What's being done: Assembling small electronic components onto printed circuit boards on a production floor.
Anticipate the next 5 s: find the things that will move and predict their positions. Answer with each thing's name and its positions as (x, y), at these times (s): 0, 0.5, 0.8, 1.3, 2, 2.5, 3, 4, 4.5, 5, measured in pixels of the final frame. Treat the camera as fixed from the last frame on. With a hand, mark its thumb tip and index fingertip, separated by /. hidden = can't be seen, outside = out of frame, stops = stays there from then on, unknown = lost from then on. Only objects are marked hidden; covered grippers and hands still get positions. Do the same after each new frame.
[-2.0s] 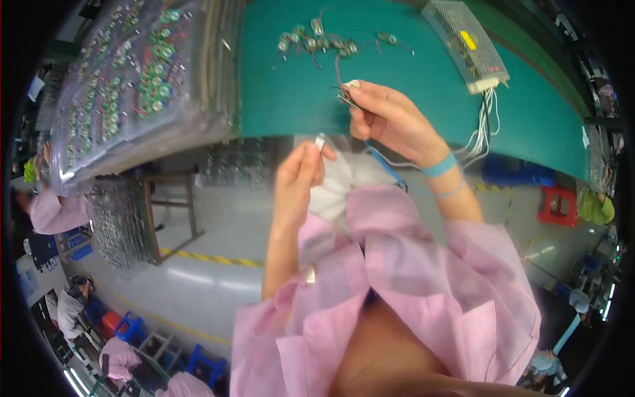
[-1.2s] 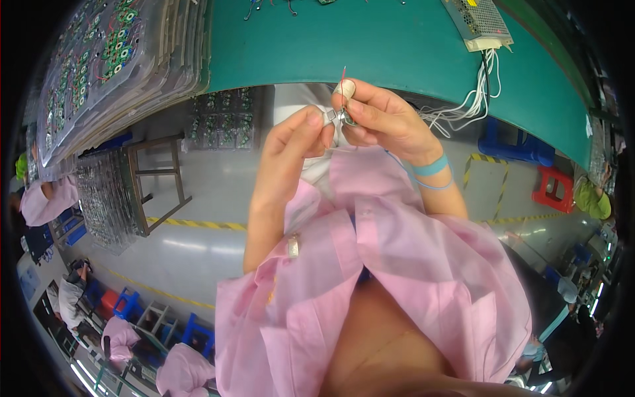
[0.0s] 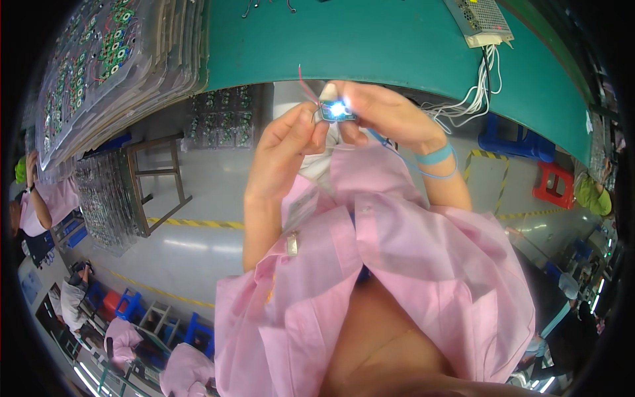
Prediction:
white test cable plug: (317, 115) (299, 110) (273, 112) (256, 106) (234, 98) (247, 98) (251, 91) (317, 97) (320, 97) (325, 98)
small green wired circuit board: (337, 110) (309, 103) (283, 106) (258, 107) (236, 38) stops
small green wired circuit board: outside outside outside outside outside outside outside (345, 88) (345, 93) (347, 94)
left hand: (303, 116)/(320, 120) (285, 112)/(308, 111) (270, 118)/(291, 113) (249, 110)/(265, 114) (228, 99)/(243, 115) (240, 100)/(253, 117) (244, 96)/(257, 113) (299, 93)/(307, 121) unknown
right hand: (337, 99)/(328, 113) (318, 94)/(333, 127) (296, 87)/(311, 120) (268, 93)/(287, 126) (252, 22)/(263, 12) outside outside (335, 75)/(317, 70) (336, 75)/(326, 76) (336, 79)/(325, 77)

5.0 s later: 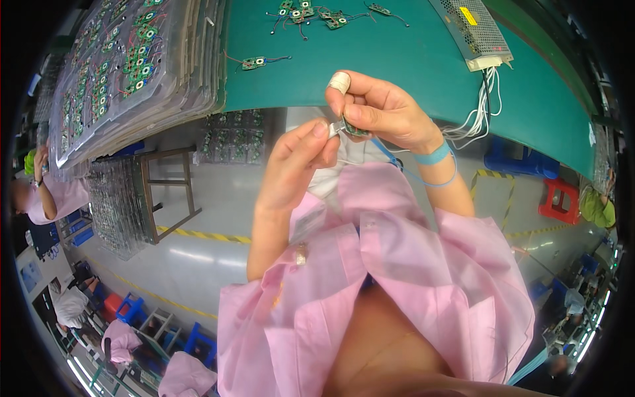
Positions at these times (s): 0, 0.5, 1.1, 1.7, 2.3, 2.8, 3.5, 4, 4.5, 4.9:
white test cable plug: (334, 128) (332, 134) (323, 123) (308, 129) (263, 123) (261, 119) (265, 118) (304, 117) (341, 135) (342, 141)
small green wired circuit board: (354, 127) (348, 135) (341, 118) (318, 121) (273, 72) (244, 72) stops
small green wired circuit board: (285, 8) (285, 8) (285, 8) (285, 8) (285, 8) (285, 8) outside (341, 84) (359, 136) (357, 143)
left hand: (319, 128)/(325, 150) (317, 134)/(323, 156) (311, 123)/(321, 142) (294, 128)/(311, 140) (253, 127)/(264, 144) (254, 123)/(263, 141) (258, 119)/(268, 140) (294, 112)/(307, 128) (327, 132)/(344, 152) (327, 135)/(341, 156)
right hand: (345, 113)/(335, 110) (337, 119)/(327, 115) (349, 67)/(333, 68) (319, 110)/(332, 137) (278, 76)/(292, 77) (284, 7)/outside outside (349, 72)/(342, 80) (359, 126)/(350, 127) (358, 137)/(350, 135)

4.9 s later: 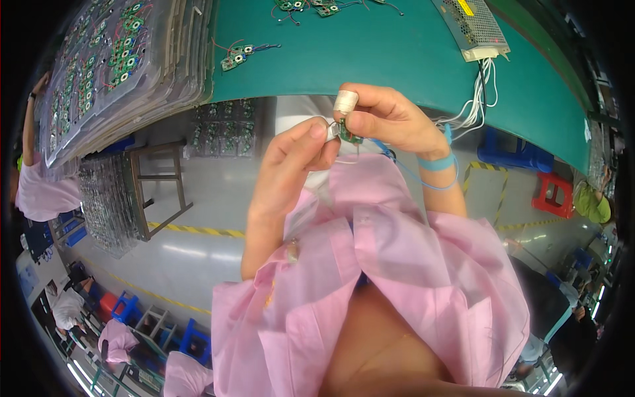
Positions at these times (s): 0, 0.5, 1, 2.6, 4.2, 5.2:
white test cable plug: (332, 130) (330, 137) (322, 139) (260, 125) (267, 121) (319, 112)
small green wired circuit board: (348, 132) (349, 137) (336, 143) (287, 21) (233, 64) (233, 64)
small green wired circuit board: hidden hidden hidden hidden outside (340, 104)
left hand: (316, 124)/(332, 146) (316, 130)/(327, 151) (311, 129)/(320, 147) (245, 130)/(258, 146) (259, 118)/(268, 138) (306, 110)/(311, 132)
right hand: (349, 125)/(340, 124) (346, 129)/(339, 129) (336, 137)/(335, 135) (300, 35)/(308, 35) outside (351, 107)/(338, 105)

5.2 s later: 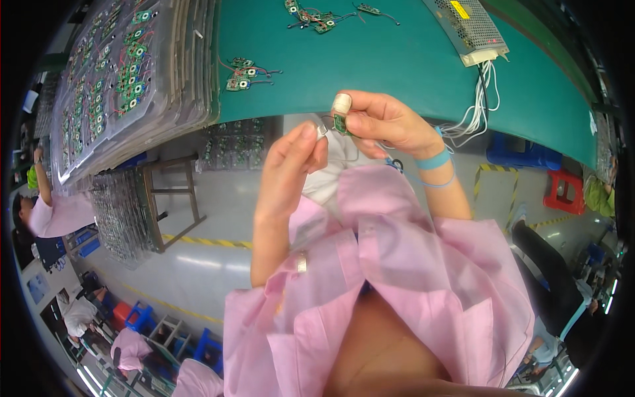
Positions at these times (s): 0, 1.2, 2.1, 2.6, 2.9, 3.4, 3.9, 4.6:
white test cable plug: (321, 130) hidden (321, 142) (299, 136) (287, 138) hidden hidden (307, 123)
small green wired circuit board: (340, 123) (340, 145) (340, 142) (378, 60) (293, 34) (254, 60) stops
small green wired circuit board: (292, 6) (292, 6) (292, 6) (292, 6) (292, 6) outside outside (330, 102)
right hand: (351, 125)/(339, 123) (344, 143)/(335, 136) (338, 127)/(334, 131) (383, 72)/(392, 103) (306, 46)/(319, 59) (266, 29)/(282, 20) (291, 0)/outside (334, 92)/(322, 99)

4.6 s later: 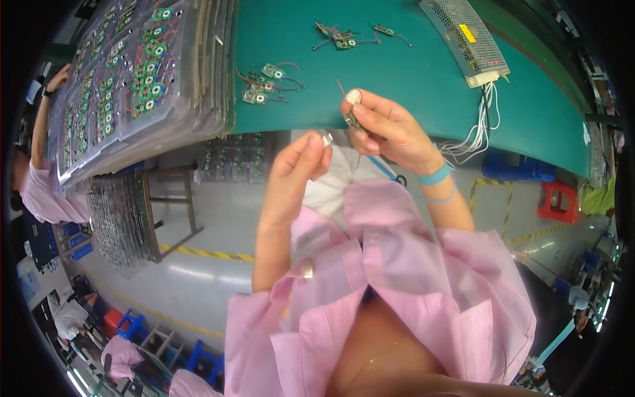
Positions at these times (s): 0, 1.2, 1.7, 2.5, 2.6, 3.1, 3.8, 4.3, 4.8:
white test cable plug: (326, 139) (332, 142) (322, 148) (281, 154) (279, 153) hidden hidden (313, 145) hidden
small green wired circuit board: (352, 120) (349, 139) (330, 143) (279, 64) stops
small green wired circuit board: (327, 31) (327, 31) (327, 31) (334, 28) (335, 28) (338, 26) (382, 33) (380, 74) (380, 83)
left hand: (314, 137)/(321, 158) (320, 139)/(338, 142) (304, 145)/(325, 152) (273, 152)/(282, 173) (272, 152)/(281, 173) unknown
right hand: (356, 111)/(345, 116) (355, 124)/(353, 142) (340, 129)/(349, 164) (314, 37)/(326, 32) (326, 20)/(340, 16) (345, 20)/(356, 18) (397, 32)/(376, 33) (382, 77)/(364, 82) (384, 86)/(362, 88)

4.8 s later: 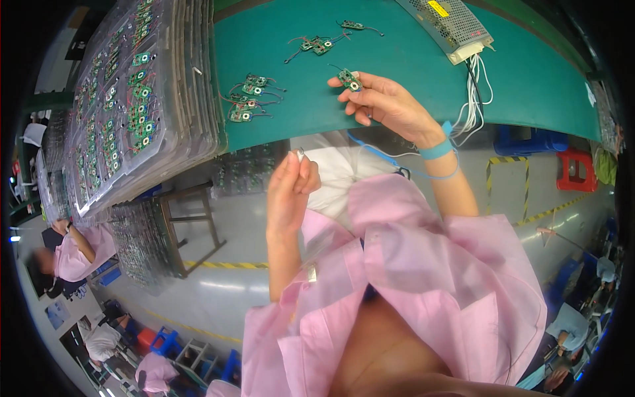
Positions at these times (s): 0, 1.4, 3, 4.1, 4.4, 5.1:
white test cable plug: hidden (331, 163) (302, 177) (295, 172) stops
small green wired circuit board: (349, 80) (339, 162) (388, 57) (262, 89) stops
small green wired circuit board: (322, 47) (322, 47) (322, 47) (314, 46) (311, 45) (321, 5)
right hand: (356, 82)/(338, 88) (343, 155)/(342, 174) (395, 80)/(406, 100) (292, 53)/(304, 44) (317, 49)/(316, 36) (328, 3)/(328, 4)

